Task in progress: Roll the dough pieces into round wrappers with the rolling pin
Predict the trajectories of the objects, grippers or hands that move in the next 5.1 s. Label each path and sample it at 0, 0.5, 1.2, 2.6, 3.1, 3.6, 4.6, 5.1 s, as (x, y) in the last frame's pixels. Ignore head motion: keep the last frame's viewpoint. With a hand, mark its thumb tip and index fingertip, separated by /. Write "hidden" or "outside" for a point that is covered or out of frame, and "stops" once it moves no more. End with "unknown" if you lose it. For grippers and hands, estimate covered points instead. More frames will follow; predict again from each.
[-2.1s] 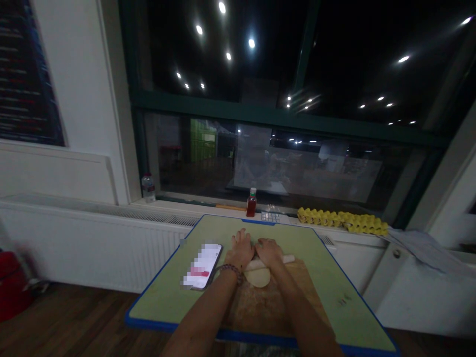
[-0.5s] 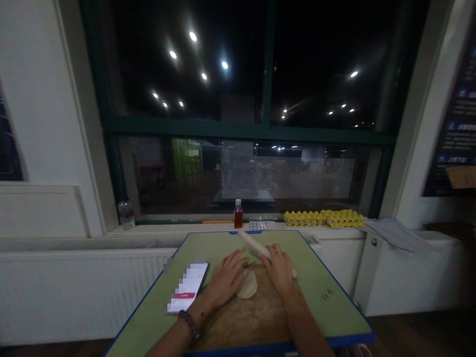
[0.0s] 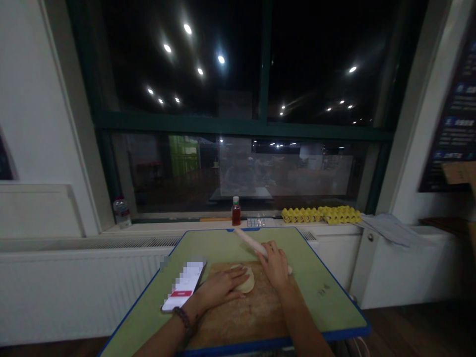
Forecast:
flat round dough piece: (242, 279) (240, 269) (237, 266) hidden (244, 283) stops
left hand: (244, 297)/(251, 276) (240, 273)/(246, 272) (240, 258)/(237, 266) unknown

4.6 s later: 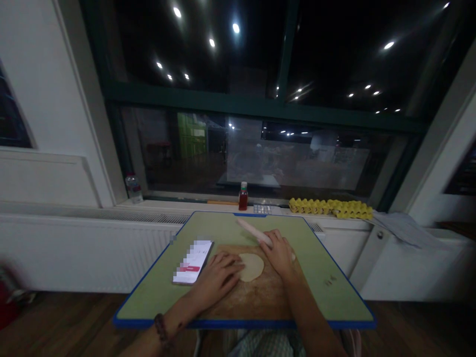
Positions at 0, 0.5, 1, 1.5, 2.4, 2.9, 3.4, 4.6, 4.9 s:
pale wooden rolling pin: (266, 240) (265, 240) (259, 245) (252, 261) stops
left hand: (239, 277)/(246, 269) (243, 280)/(247, 270) (227, 257)/(231, 240) (243, 241)/(243, 231) (243, 249)/(242, 239) (244, 247)/(241, 236) (244, 241)/(239, 235) unknown
right hand: (263, 242)/(263, 237) (262, 242)/(262, 237) (256, 248)/(256, 243) (245, 264)/(247, 258) (255, 255)/(252, 249) (254, 252)/(251, 247) (252, 244)/(258, 239) (254, 250)/(253, 243) (254, 245)/(257, 236)

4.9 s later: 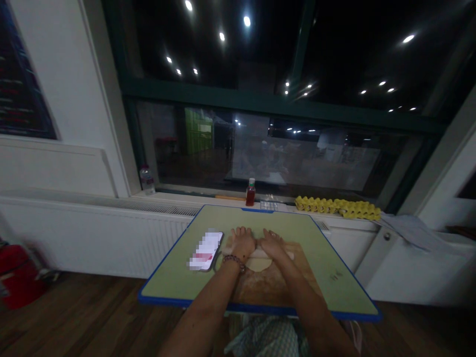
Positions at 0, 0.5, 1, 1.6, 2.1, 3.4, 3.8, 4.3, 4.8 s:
pale wooden rolling pin: (259, 253) (259, 254) (258, 257) (257, 256) (258, 256) (257, 256) (256, 255) (258, 263) (259, 261)

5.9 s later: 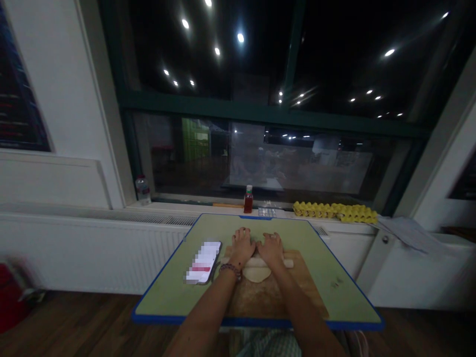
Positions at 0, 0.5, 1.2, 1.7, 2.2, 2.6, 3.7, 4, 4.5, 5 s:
left hand: (251, 241)/(250, 233) (251, 239)/(250, 235) (253, 232)/(254, 230) (254, 235)/(255, 233) (256, 244)/(252, 245) (256, 246)/(253, 247) (256, 237)/(256, 240) stops
right hand: (260, 242)/(264, 235) (261, 238)/(261, 234) (267, 231)/(263, 228) (266, 232)/(265, 230) (262, 243)/(266, 240) (264, 245)/(265, 243) (261, 239)/(264, 236) (263, 234)/(264, 231) (264, 230)/(265, 228) (262, 234)/(264, 231)

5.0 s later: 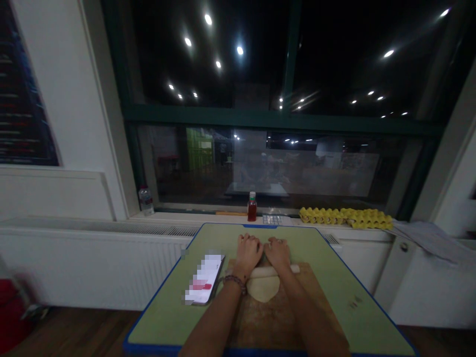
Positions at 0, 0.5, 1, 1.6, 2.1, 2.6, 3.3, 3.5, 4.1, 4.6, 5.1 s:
pale wooden rolling pin: (264, 271) (263, 278) (265, 289) (264, 281) (263, 272) (263, 273) (267, 285) (264, 279) (264, 277) (266, 279) (264, 271)
left hand: (260, 244)/(260, 248) (261, 257)/(259, 260) (267, 273)/(267, 269) (263, 262)/(262, 258) (260, 250)/(258, 249) (261, 254)/(257, 255) (268, 269)/(269, 261) (264, 259)/(266, 254) (263, 259)/(261, 257) (269, 263)/(267, 257) (263, 251)/(258, 250)
right hand: (268, 244)/(269, 241) (267, 256)/(269, 256) (273, 277)/(269, 267) (269, 263)/(267, 261) (268, 248)/(271, 245) (267, 251)/(270, 249) (273, 269)/(269, 264) (269, 260)/(267, 258) (268, 255)/(269, 256) (274, 265)/(270, 262) (268, 249)/(272, 248)

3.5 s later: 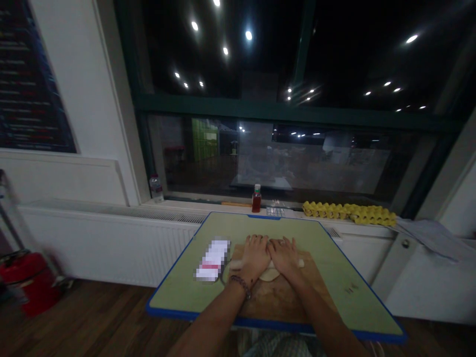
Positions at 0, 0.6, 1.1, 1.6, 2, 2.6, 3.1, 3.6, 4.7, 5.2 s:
left hand: (267, 247)/(269, 242) (266, 246)/(264, 245) (271, 250)/(269, 245) (266, 240)/(261, 239) (270, 253)/(270, 251) (265, 241)/(262, 239) (268, 249)/(267, 247) (273, 263)/(278, 256) (273, 260)/(277, 251) (266, 243)/(262, 235)
right hand: (271, 247)/(270, 246) (271, 243)/(271, 244) (276, 252)/(272, 249) (270, 238)/(274, 237) (276, 253)/(272, 252) (270, 241)/(270, 241) (274, 249)/(271, 248) (281, 262)/(274, 256) (278, 259)/(272, 253) (272, 242)/(269, 240)

